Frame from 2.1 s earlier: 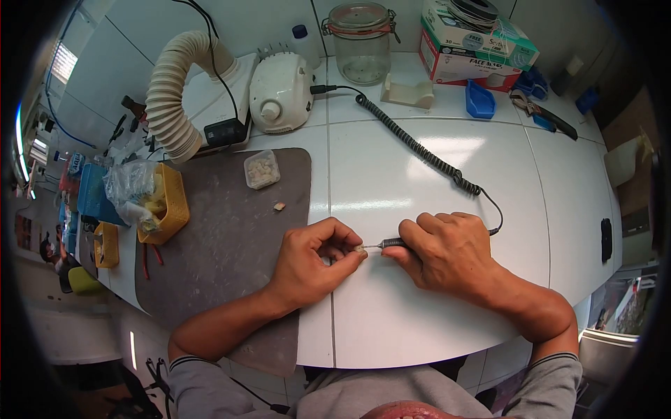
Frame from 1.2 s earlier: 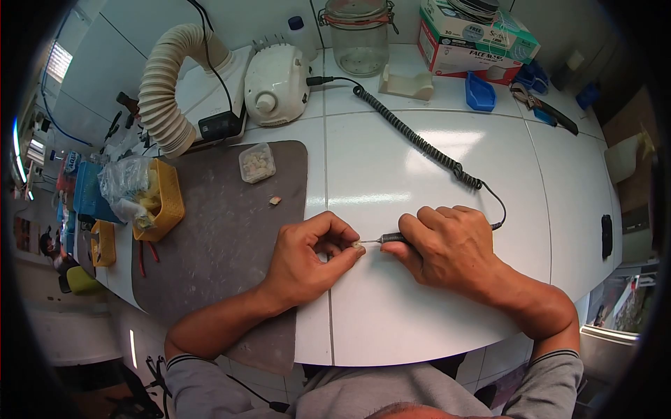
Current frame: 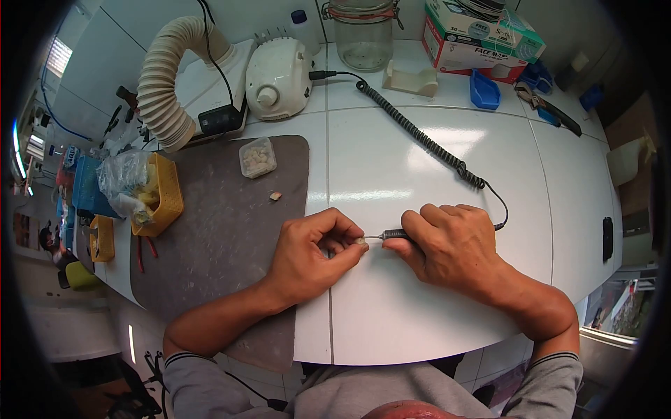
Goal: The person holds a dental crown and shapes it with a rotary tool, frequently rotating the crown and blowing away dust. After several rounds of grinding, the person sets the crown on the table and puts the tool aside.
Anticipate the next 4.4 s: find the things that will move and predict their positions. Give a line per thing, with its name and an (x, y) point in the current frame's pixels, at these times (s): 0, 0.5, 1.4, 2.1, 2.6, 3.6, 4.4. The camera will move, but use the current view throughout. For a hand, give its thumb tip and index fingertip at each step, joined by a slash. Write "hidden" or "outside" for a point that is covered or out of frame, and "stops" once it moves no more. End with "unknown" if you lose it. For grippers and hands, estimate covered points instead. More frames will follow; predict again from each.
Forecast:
black rotary handpiece with coiled cord: (397, 234) (397, 235) (396, 235) (399, 236) (398, 237) (398, 235) (416, 216)
right hand: (387, 246)/(422, 239) (387, 246)/(422, 238) (387, 246)/(422, 240) (390, 247)/(423, 239) (388, 249)/(421, 239) (387, 247)/(420, 239) (404, 223)/(431, 219)

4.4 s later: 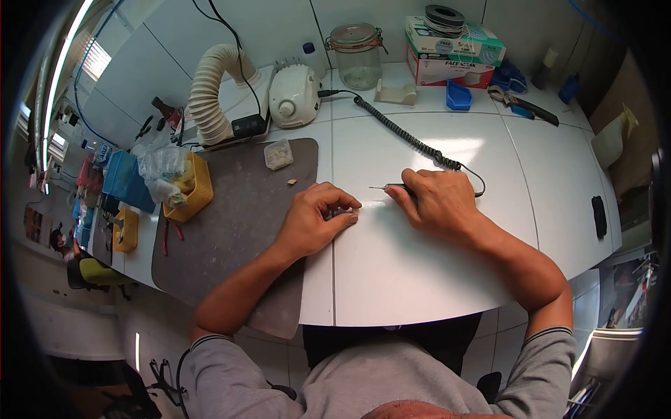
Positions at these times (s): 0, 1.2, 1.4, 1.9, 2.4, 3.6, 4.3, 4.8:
black rotary handpiece with coiled cord: (399, 188) (408, 188) (406, 188) (405, 188) (402, 193) (393, 204) stops
left hand: (356, 220)/(355, 206) (447, 392)/outside (448, 403)/outside (352, 204)/(349, 181) (345, 219)/(354, 208) (360, 214)/(355, 206) stops
right hand: (389, 190)/(413, 193) (389, 190)/(418, 196) (388, 190)/(417, 196) (392, 192)/(415, 193) (392, 201)/(418, 197) (388, 211)/(414, 207) stops

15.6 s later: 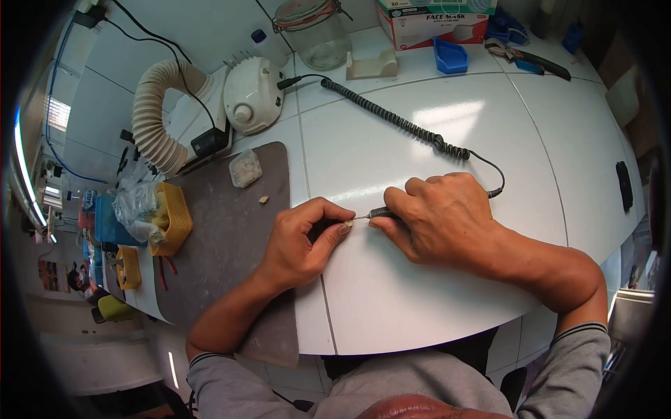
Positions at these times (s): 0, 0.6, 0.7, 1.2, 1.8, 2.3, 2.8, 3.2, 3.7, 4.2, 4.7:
small ivory dental crown: (349, 223) (348, 224) (348, 223) (340, 213) (340, 212) (342, 217) (343, 218) (342, 221) stops
left hand: (346, 227)/(347, 218) (344, 227)/(347, 220) (344, 228)/(346, 220) (340, 223)/(334, 207) (338, 222)/(337, 204) (339, 228)/(336, 211) (339, 230)/(337, 214) (341, 233)/(337, 216) (345, 235)/(336, 222) stops

